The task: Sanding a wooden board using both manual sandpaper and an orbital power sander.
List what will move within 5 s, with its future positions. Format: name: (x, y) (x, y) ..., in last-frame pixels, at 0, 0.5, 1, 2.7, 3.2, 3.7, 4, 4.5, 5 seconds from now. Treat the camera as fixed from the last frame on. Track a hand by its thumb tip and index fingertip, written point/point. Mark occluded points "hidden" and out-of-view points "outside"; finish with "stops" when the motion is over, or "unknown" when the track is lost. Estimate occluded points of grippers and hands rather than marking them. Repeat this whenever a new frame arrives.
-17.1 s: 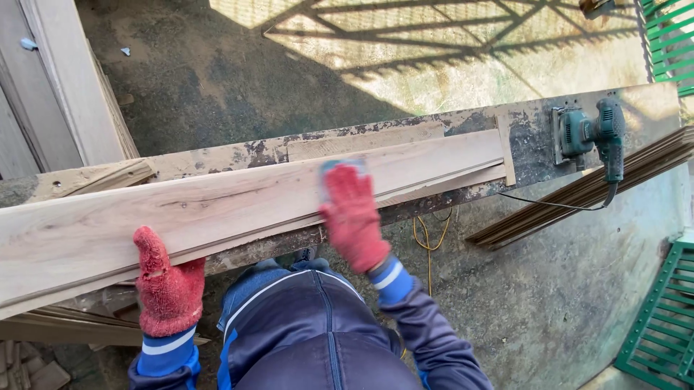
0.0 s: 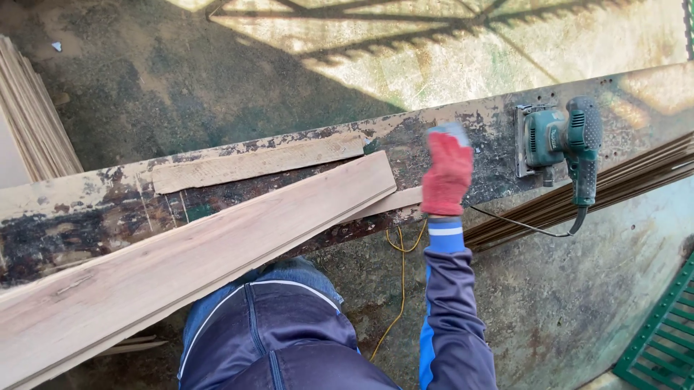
pale wooden board with dark grain streaks: hidden hidden (97, 243) outside (58, 356) (1, 319) outside (47, 204) (60, 189)
blue-grey sandpaper piece: (450, 135) (501, 160) stops
right hand: (437, 152)/(428, 134) (405, 196)/(401, 199) (289, 206)/(288, 197) (93, 376)/(100, 369) (19, 305)/(45, 294) (18, 281)/(31, 274) (82, 319)/(92, 315) (219, 365)/(223, 362) outside

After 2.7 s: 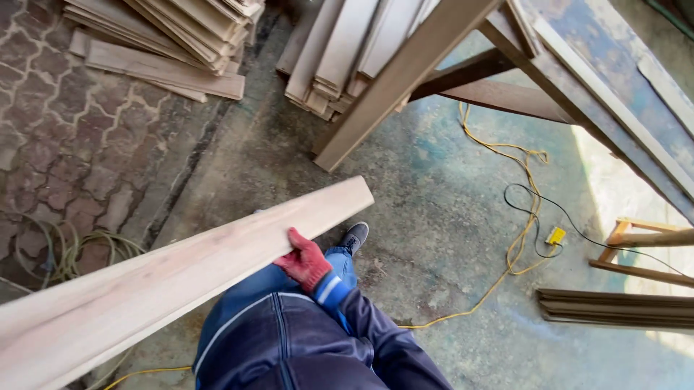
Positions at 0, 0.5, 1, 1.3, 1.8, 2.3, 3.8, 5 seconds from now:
pale wooden board with dark grain streaks: (163, 287) (210, 196) (215, 129) (211, 66) (283, 55) (306, 50) hidden hidden
right hand: (295, 231)/(290, 229) (244, 127)/(255, 131) (242, 104)/(248, 105) (279, 175)/(279, 176) (366, 286)/(365, 286) (321, 296)/(324, 294) outside (660, 364)/(649, 353)

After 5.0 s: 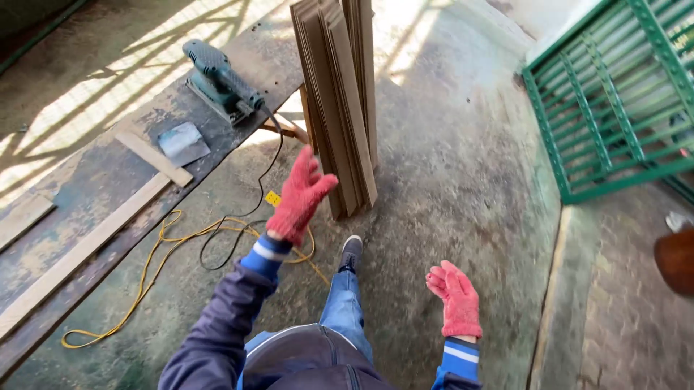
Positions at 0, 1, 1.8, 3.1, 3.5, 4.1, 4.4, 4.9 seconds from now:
plain light brown wooden board: hidden (356, 113) (424, 166) (173, 292) (81, 252) (21, 326) (57, 339) (72, 345)
left hand: (331, 183)/(310, 152) (329, 82)/(320, 69) (423, 168)/(416, 156) (191, 303)/(194, 292) (104, 253)/(120, 253) (47, 326)/(58, 327) (39, 342)/(10, 345) (60, 350)/(35, 349)
right hand: (449, 276)/(443, 266) (427, 150)/(418, 148) (429, 175)/(433, 163) unknown

